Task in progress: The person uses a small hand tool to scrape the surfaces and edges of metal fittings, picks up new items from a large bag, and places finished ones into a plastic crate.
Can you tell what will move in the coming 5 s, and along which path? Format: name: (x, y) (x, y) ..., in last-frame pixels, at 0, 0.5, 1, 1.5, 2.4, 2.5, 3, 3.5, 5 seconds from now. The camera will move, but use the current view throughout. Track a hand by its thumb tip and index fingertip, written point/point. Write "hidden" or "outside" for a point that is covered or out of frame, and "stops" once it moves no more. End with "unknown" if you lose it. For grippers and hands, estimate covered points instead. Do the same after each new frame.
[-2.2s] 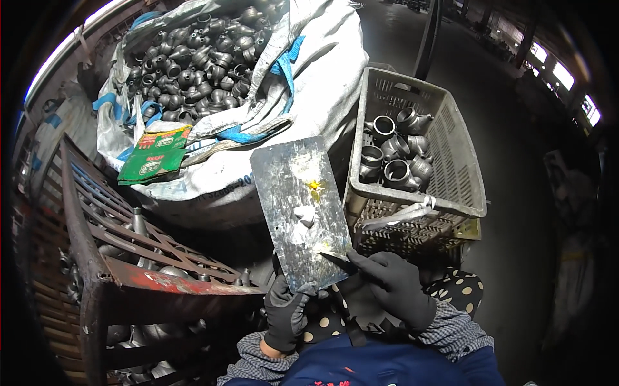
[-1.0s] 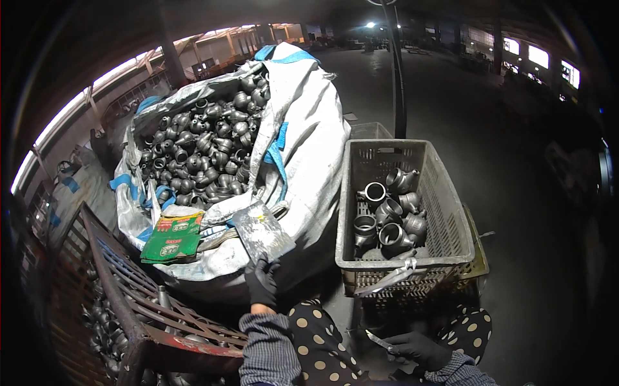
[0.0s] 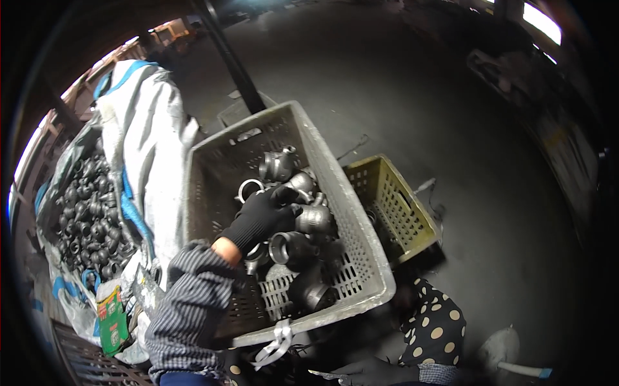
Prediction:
small metal scraper: (327, 375) (326, 376) (433, 316) (444, 337) (431, 354) (435, 358) hidden hidden hidden
gray plastic crate: (280, 227) (299, 226) (286, 256) (317, 342) (315, 345) (316, 347) (312, 341) (316, 311) (346, 288)
left hand: (292, 213)/(290, 197) (283, 348)/(275, 303) (282, 346)/(274, 341) outside outside outside outside (285, 383)/(257, 368) (280, 346)/(257, 320)
right hand: (338, 380)/(327, 377) (343, 382)/(329, 374) (410, 329)/(406, 311) (424, 355)/(421, 337) (409, 376)/(420, 355) (407, 385)/(415, 360) (413, 376)/(420, 354) (410, 360)/(416, 347) (430, 274)/(430, 258)

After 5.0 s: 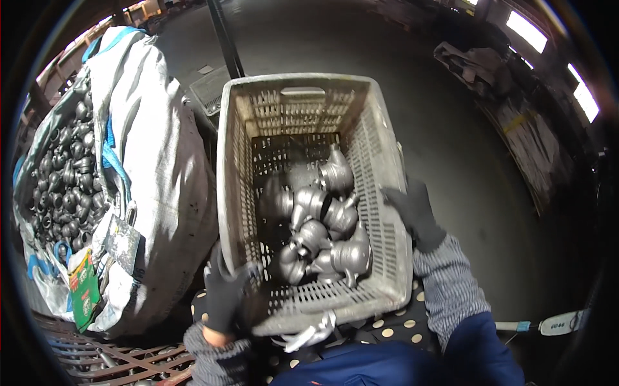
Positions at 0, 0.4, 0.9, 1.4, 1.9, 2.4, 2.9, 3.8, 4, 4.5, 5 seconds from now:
small metal scraper: hidden hidden (426, 185) hidden hidden hidden (356, 231) (398, 241) (395, 242) (387, 245) (343, 276)
gray plastic crate: (311, 201) (316, 198) (323, 206) (307, 208) (305, 208) (303, 215) (301, 211) (321, 203) stops
rounded silver metal fitting: (351, 256) (351, 256) (351, 256) (350, 256) (349, 256) (348, 256) (328, 262) (316, 263) (311, 261) (319, 267) (303, 265)
left hand: (252, 265)/(230, 241) (241, 243)/(223, 222) (326, 326)/(327, 304) (328, 318)/(338, 304) (346, 318)/(348, 301) (347, 315)/(350, 300) (349, 314)/(351, 300) (279, 247)/(313, 239) (278, 247)/(302, 238) (280, 263)/(300, 250) (271, 268)/(287, 254)
right hand: (385, 190)/(385, 182) (379, 173)/(385, 161) (407, 201)/(410, 185) (338, 267)/(321, 258) (346, 258)/(349, 255) (354, 255)/(348, 245) (345, 255)/(344, 249) (369, 266)/(362, 253) (342, 292)/(341, 260) (352, 270)/(347, 258) (366, 297)/(355, 273)

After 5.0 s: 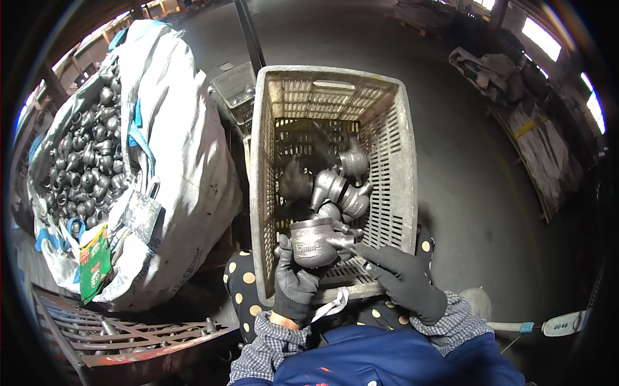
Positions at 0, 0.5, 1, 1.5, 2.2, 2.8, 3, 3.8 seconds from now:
small metal scraper: (350, 248) (338, 256) (337, 255) (340, 253) (339, 257) (359, 214) (349, 230) (354, 245)
rounded silver metal fitting: (313, 242) (310, 246) (310, 247) (309, 248) (309, 250) (312, 250) (321, 252) (329, 249)
left hand: (283, 243)/(299, 233) (276, 247)/(294, 235) (277, 247)/(293, 235) (276, 247)/(294, 235) (281, 249)/(294, 237) (284, 248)/(296, 237) (287, 241)/(302, 233) (338, 265)/(299, 223)
right hand: (371, 270)/(361, 245) (362, 274)/(349, 253) (361, 274)/(345, 255) (368, 274)/(350, 252) (370, 272)/(350, 256) (351, 259)/(357, 219) (353, 251)/(347, 232) (348, 257)/(342, 255)

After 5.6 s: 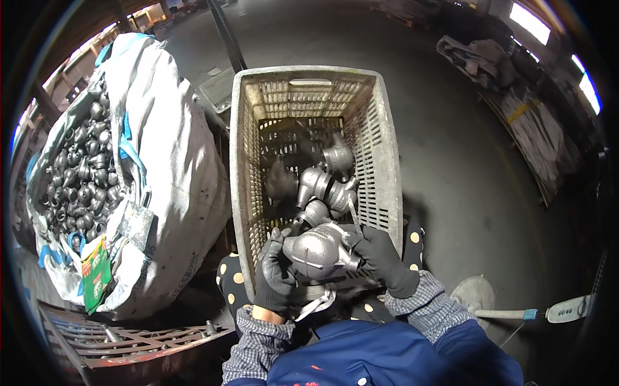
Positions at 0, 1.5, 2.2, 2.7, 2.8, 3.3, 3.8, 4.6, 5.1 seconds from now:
small metal scraper: (354, 214) hidden (352, 206) (339, 235) (331, 244) (328, 243) (326, 248) (331, 236) (333, 231)
rounded silver metal fitting: (317, 251) (314, 243) (325, 263) (306, 253) (305, 253) (301, 254) (298, 254) (300, 254) (304, 254)
left hand: (272, 234)/(288, 228) (279, 242)/(300, 235) (328, 303)/(309, 235) (311, 286)/(289, 238) (312, 286)/(287, 239) (309, 284)/(285, 245) (307, 278)/(275, 244) (303, 282)/(285, 248) (303, 283)/(297, 252)
right hand: (345, 236)/(340, 237) (347, 253)/(342, 239) (346, 238)/(333, 233) (353, 255)/(341, 231) (352, 262)/(339, 240) (352, 261)/(341, 243) (357, 266)/(337, 247) (356, 256)/(343, 238) (352, 250)/(343, 232)

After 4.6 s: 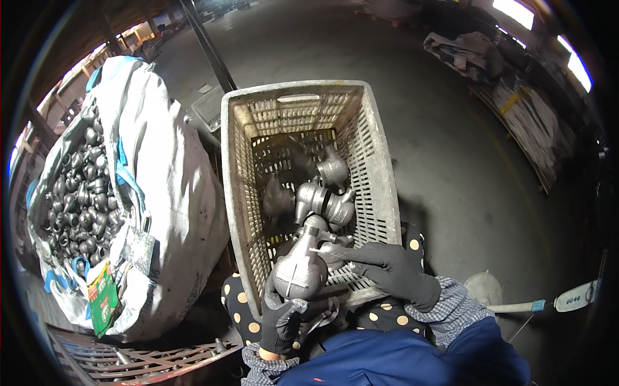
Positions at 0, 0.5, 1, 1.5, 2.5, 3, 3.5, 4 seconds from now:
small metal scraper: (329, 253) (331, 246) (328, 261) (327, 267) (329, 275) (336, 277) (330, 276) (327, 276)
left hand: (305, 299)/(286, 265) (305, 300)/(298, 269) (308, 299)/(281, 267) (311, 296)/(281, 264) stops
right hand: (355, 271)/(340, 254) (351, 264)/(341, 247) (355, 273)/(336, 257) (356, 279)/(335, 265) (363, 284)/(339, 270) (360, 281)/(344, 268) (366, 285)/(343, 272) (360, 286)/(339, 271)

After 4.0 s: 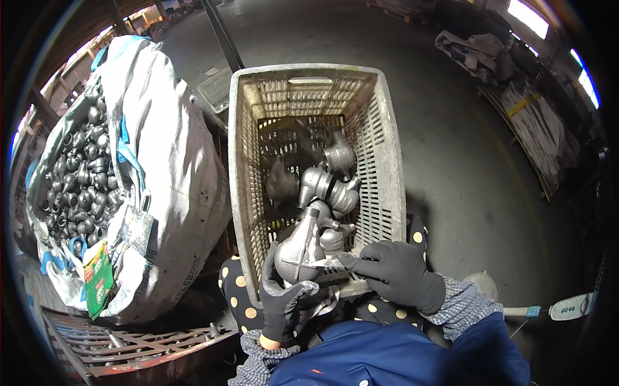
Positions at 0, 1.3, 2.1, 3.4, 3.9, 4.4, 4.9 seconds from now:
small metal scraper: (330, 263) (335, 243) (332, 245) (335, 269) (338, 256) (330, 256) (331, 256)
left hand: (311, 283)/(277, 248) (307, 283)/(275, 246) (301, 289)/(297, 252) (316, 288)/(282, 248) stops
right hand: (363, 275)/(343, 259) (361, 259)/(338, 243) (350, 252)/(339, 241) (367, 271)/(347, 261) (371, 264)/(346, 252) (367, 255)/(335, 248) (367, 244)/(338, 244)

